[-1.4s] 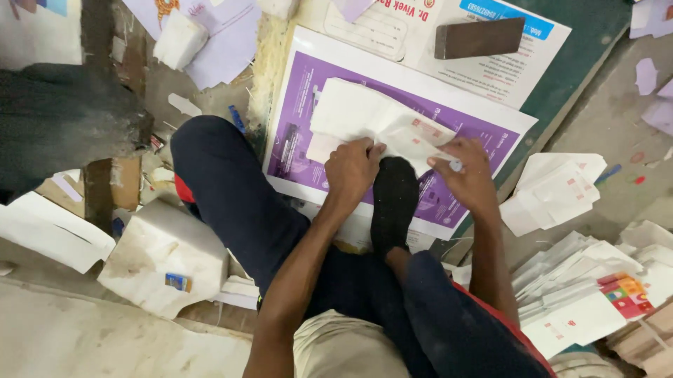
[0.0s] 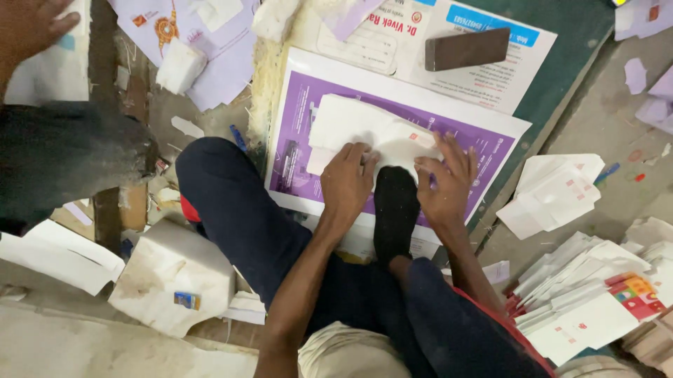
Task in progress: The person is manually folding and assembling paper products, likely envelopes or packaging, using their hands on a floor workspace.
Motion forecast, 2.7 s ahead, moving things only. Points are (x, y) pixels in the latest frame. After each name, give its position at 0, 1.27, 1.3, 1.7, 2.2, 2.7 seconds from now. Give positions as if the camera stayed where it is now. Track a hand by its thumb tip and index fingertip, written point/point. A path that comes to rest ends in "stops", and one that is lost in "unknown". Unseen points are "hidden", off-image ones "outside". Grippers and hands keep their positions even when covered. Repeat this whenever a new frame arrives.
white paper envelope blank with red print: (405, 145) (401, 146) (401, 145) (406, 158) (409, 149) (412, 150)
left hand: (376, 156)/(369, 150) (375, 164)/(385, 134) (376, 164)/(384, 136) (374, 174)/(391, 136) (380, 156)/(370, 157) (381, 156)/(349, 135)
right hand: (418, 166)/(418, 163) (413, 172)/(411, 166) (413, 171)/(411, 166) (422, 171)/(427, 148) (435, 154)/(449, 152) (439, 154)/(451, 154)

